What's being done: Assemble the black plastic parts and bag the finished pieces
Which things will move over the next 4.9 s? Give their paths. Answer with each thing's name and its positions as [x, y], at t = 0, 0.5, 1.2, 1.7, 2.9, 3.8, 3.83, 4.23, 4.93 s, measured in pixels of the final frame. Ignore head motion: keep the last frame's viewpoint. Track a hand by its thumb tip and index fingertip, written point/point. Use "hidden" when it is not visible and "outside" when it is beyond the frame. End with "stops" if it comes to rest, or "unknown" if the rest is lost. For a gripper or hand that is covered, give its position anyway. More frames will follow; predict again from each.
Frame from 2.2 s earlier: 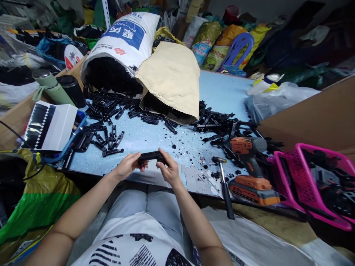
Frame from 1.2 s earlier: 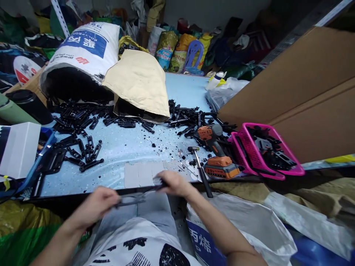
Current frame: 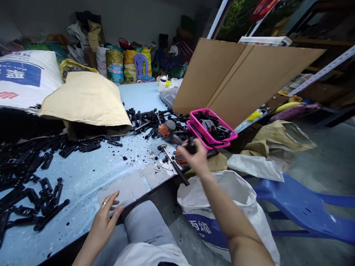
black plastic hinged assembly: [190, 146] [204, 111] hidden hidden hidden hidden hidden hidden hidden
black plastic channel housing: hidden hidden [109, 198] [114, 185] [102, 182] [99, 179] [97, 181] [96, 182] [107, 193]
short black plastic link: hidden hidden hidden [23, 172] [90, 185] [91, 190] [90, 191] [87, 186] [99, 208]
left hand: [120, 206]/[118, 191] [112, 205]/[111, 196] [33, 166]/[35, 167] [33, 166]/[27, 169] [91, 187]/[92, 176] [85, 185]/[94, 175] [85, 185]/[92, 174] [86, 188]/[88, 175] [91, 203]/[87, 198]
right hand: [179, 149]/[184, 146] [199, 110]/[207, 112] [104, 203]/[103, 192] [108, 184]/[108, 174] [98, 187]/[94, 172] [96, 188]/[91, 170] [94, 190]/[89, 172] [93, 188]/[86, 172] [138, 125]/[143, 124]

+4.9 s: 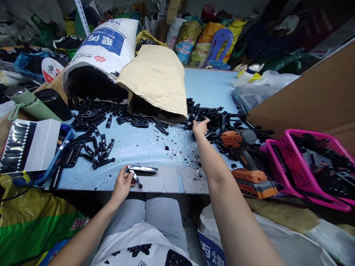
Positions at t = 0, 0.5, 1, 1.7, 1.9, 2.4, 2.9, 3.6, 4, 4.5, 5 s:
black plastic channel housing: [143, 169] [146, 169] [141, 171] [138, 172] [150, 169] [145, 168] stops
long black plastic lever: hidden [183, 139] [162, 180] [158, 177] [163, 176] [168, 174] stops
bunch of black plastic parts: hidden hidden hidden hidden hidden [141, 121] [140, 123] [130, 136] [133, 137] stops
left hand: [132, 171]/[128, 165] [145, 172]/[148, 166] [156, 181]/[155, 168] [156, 182]/[152, 170] [161, 160]/[161, 150] [137, 119]/[137, 114] [131, 116]/[134, 114] [122, 137]/[122, 135] [126, 165]/[126, 163] [134, 167]/[134, 166] [131, 173]/[128, 171]
right hand: [198, 118]/[204, 119] [180, 149]/[179, 144] [162, 183]/[165, 179] [163, 177]/[164, 172] [167, 176]/[167, 171] [153, 133]/[152, 131] [145, 120]/[142, 120] [132, 132]/[130, 129] [122, 133]/[120, 131] [159, 164]/[158, 162] [157, 170]/[153, 168]

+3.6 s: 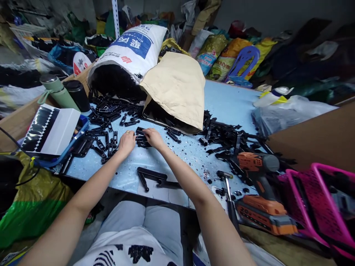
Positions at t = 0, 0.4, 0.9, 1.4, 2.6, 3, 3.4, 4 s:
black plastic channel housing: [153, 174] [153, 174] [153, 175] [152, 173] [153, 177] [154, 178] [155, 186] [153, 184]
long black plastic lever: [170, 185] [170, 185] [170, 185] [170, 185] [167, 185] [171, 185] [169, 193] [166, 192]
left hand: [135, 137]/[135, 136] [136, 166]/[135, 165] [143, 170]/[142, 169] [139, 175]/[136, 173] [163, 190]/[161, 177] [162, 191]/[162, 178] [156, 196]/[156, 186] [155, 179]/[145, 178]
right hand: [145, 134]/[143, 131] [135, 134]/[133, 132] [169, 172]/[168, 170] [165, 178]/[161, 174] [166, 189]/[165, 177] [170, 190]/[173, 178] [170, 199]/[179, 191] [165, 195]/[176, 192]

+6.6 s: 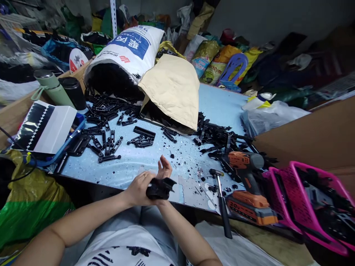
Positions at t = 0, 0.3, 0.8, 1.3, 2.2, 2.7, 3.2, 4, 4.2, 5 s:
black plastic channel housing: [158, 189] [157, 168] hidden hidden hidden hidden hidden hidden hidden hidden
long black plastic lever: [165, 183] [165, 167] hidden hidden hidden hidden hidden hidden hidden hidden
black plastic channel housing: hidden hidden [148, 118] [158, 155] [164, 185] [162, 171] [160, 170] [153, 178] [147, 178] [143, 180]
short black plastic link: hidden hidden hidden [131, 128] [141, 162] [154, 169] [156, 167] hidden hidden hidden
long black plastic lever: hidden hidden hidden hidden hidden hidden hidden [200, 136] [182, 164] [166, 189]
left hand: [163, 202]/[159, 179] [161, 178]/[155, 164] [138, 132]/[136, 128] [135, 133]/[134, 129] [143, 164]/[145, 160] [153, 175]/[157, 165] [154, 168]/[159, 159] [146, 176]/[154, 172] [151, 182]/[155, 175] [155, 190]/[155, 178]
right hand: [169, 168]/[165, 157] [161, 134]/[160, 132] [149, 126]/[151, 116] [156, 154]/[157, 149] [166, 189]/[165, 179] [159, 176]/[157, 161] [157, 173]/[158, 158] [203, 138]/[197, 136] [186, 165]/[177, 160] [164, 190]/[166, 186]

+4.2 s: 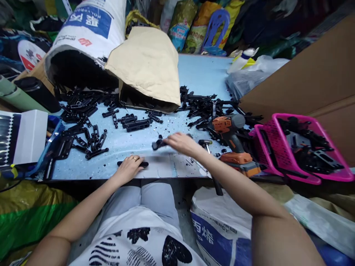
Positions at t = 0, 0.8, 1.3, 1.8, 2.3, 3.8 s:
long black plastic lever: [165, 143] [152, 168] [155, 167] [165, 166] [165, 166] [153, 166]
left hand: [141, 166]/[144, 159] [145, 172]/[144, 161] [150, 163]/[148, 152] [127, 108]/[123, 101] [123, 146]/[124, 142] [144, 172]/[147, 160]
right hand: [171, 143]/[162, 140] [152, 170]/[154, 166] [156, 169]/[158, 164] [159, 142]/[158, 139] [157, 125]/[159, 124] [155, 170]/[151, 162]

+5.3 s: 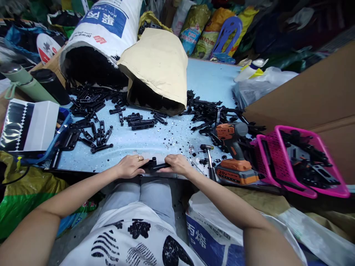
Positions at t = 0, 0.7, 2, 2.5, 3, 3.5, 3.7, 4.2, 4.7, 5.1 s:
black plastic channel housing: hidden hidden hidden [158, 132] [151, 157] [147, 154] [147, 153] [146, 150] [151, 162] [146, 162]
short black plastic link: hidden hidden hidden [116, 111] [125, 149] [135, 153] [136, 154] [139, 147] hidden hidden
left hand: [146, 169]/[149, 160] [147, 154]/[138, 158] [145, 132]/[143, 122] [118, 114]/[116, 110] [126, 150]/[129, 145] [138, 153]/[140, 144] [139, 154]/[142, 145] [139, 150]/[142, 144] [145, 161]/[151, 157] [142, 163]/[146, 157]
right hand: [159, 170]/[167, 164] [148, 168]/[151, 158] [158, 107]/[161, 103] [165, 143]/[165, 133] [156, 162]/[156, 147] [148, 151]/[146, 140] [147, 156]/[144, 142] [146, 156]/[143, 144] [197, 123]/[199, 123] [185, 138]/[191, 134]

